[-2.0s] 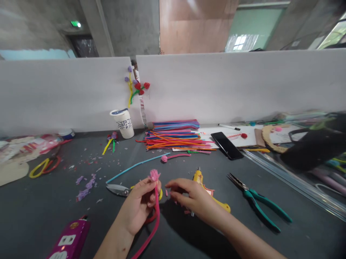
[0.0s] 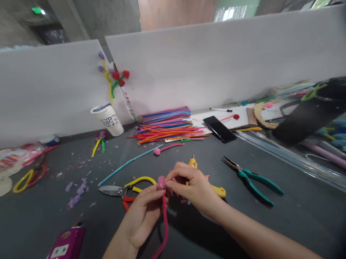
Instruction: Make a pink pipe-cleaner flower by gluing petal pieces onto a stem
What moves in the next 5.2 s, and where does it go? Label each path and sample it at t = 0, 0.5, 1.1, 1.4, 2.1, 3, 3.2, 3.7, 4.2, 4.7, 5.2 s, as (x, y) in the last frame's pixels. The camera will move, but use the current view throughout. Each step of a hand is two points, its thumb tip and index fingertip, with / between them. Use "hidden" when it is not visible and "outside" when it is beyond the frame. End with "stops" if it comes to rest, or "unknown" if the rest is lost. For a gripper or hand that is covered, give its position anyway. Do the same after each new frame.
pink pipe-cleaner flower with stem: (164, 198) (163, 198) (160, 198) (160, 196) (159, 198) stops
small pink petal piece: (165, 184) (166, 181) (166, 184) (167, 189) (166, 193) (166, 191) stops
left hand: (167, 192)/(166, 187) (167, 191)/(166, 185) (163, 190)/(164, 191) (161, 194)/(164, 192) (159, 195)/(161, 193) (158, 194)/(159, 191) stops
right hand: (168, 182)/(165, 187) (170, 181)/(164, 180) (172, 183)/(169, 191) (172, 188)/(167, 195) (167, 194)/(171, 200) (166, 194)/(167, 198) (166, 193)/(167, 198) (164, 192)/(166, 196) stops

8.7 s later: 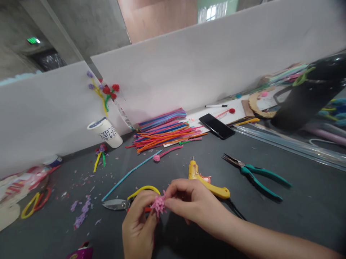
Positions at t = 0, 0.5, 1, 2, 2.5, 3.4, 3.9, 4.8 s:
pink pipe-cleaner flower with stem: (158, 207) (155, 205) (160, 208) (144, 198) (142, 199) (142, 202) (145, 206) (160, 232)
yellow hot glue gun: (196, 176) (196, 176) (196, 176) (192, 176) (183, 181) (188, 204) (178, 184) (211, 228)
left hand: (158, 206)/(160, 204) (156, 201)/(154, 200) (160, 202)/(157, 194) (144, 189)/(142, 189) (141, 192)/(139, 193) (139, 190)/(137, 193) (144, 195)/(143, 199) (156, 243)/(153, 216)
right hand: (164, 204)/(165, 208) (164, 196)/(166, 202) (168, 198)/(163, 199) (208, 181)/(201, 181) (177, 192)/(178, 190) (174, 206)/(178, 217) (164, 200)/(169, 198) (175, 250)/(176, 234)

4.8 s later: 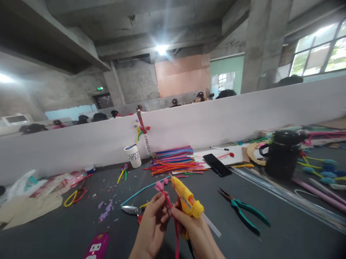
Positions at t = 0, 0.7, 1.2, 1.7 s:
pink pipe-cleaner flower with stem: (167, 199) (169, 208) (168, 204) (160, 195)
yellow hot glue gun: (188, 198) (188, 201) (189, 203) (191, 190)
left hand: (166, 197)/(164, 196) (168, 200)/(168, 201) (169, 203)/(166, 204) (161, 189)/(162, 192)

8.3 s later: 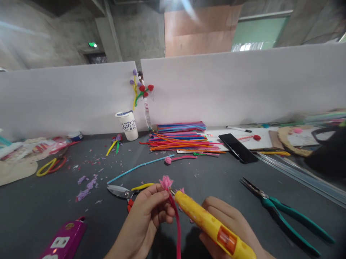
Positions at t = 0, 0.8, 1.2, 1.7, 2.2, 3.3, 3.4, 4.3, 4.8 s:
pink pipe-cleaner flower with stem: (171, 199) (171, 199) (171, 199) (164, 194) (162, 193) (173, 201) (176, 204) (186, 212) (182, 212)
yellow hot glue gun: (215, 228) (214, 227) (214, 226) (203, 196) (209, 201) (211, 216) stops
small pink petal piece: hidden hidden hidden (170, 198) (170, 198) (180, 195) (181, 195) (183, 196) (183, 190)
left hand: (172, 193)/(170, 193) (172, 193)/(171, 194) (171, 192)/(170, 194) (163, 185)/(159, 189) (163, 182)/(159, 185) (174, 192)/(172, 194) (177, 195)/(176, 197) (185, 201)/(183, 204) (183, 202)/(179, 205)
right hand: (201, 227)/(204, 238) (197, 224)/(210, 238) (197, 225)/(208, 236) (205, 202)/(208, 205) (210, 198)/(208, 194) (183, 194)/(186, 193) (184, 195)/(188, 194) (184, 193)/(189, 200) (193, 195)/(184, 195)

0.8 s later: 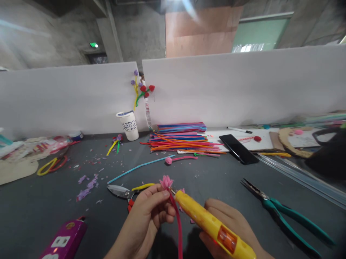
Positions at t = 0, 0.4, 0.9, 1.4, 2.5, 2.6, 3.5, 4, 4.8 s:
pink pipe-cleaner flower with stem: (172, 199) (172, 199) (164, 194) (163, 193) (173, 201) (177, 204) (186, 213) (183, 212) (181, 216)
yellow hot glue gun: (215, 227) (215, 227) (204, 197) (209, 202) (212, 216) stops
small pink petal piece: hidden hidden (170, 198) (170, 198) (180, 195) (181, 195) (184, 197) (184, 190) (185, 195)
left hand: (172, 193)/(171, 194) (172, 192)/(171, 194) (164, 185)/(160, 189) (164, 182)/(160, 185) (175, 192)/(173, 194) (178, 195)/(176, 197) (185, 202)/(183, 204) (184, 202)/(180, 205) (183, 205)/(179, 211)
right hand: (197, 224)/(211, 239) (198, 226)/(209, 237) (206, 202)/(208, 206) (211, 198)/(209, 195) (184, 195)/(187, 193) (185, 195)/(188, 195) (185, 193)/(189, 201) (194, 195)/(185, 195) (191, 196)/(186, 196)

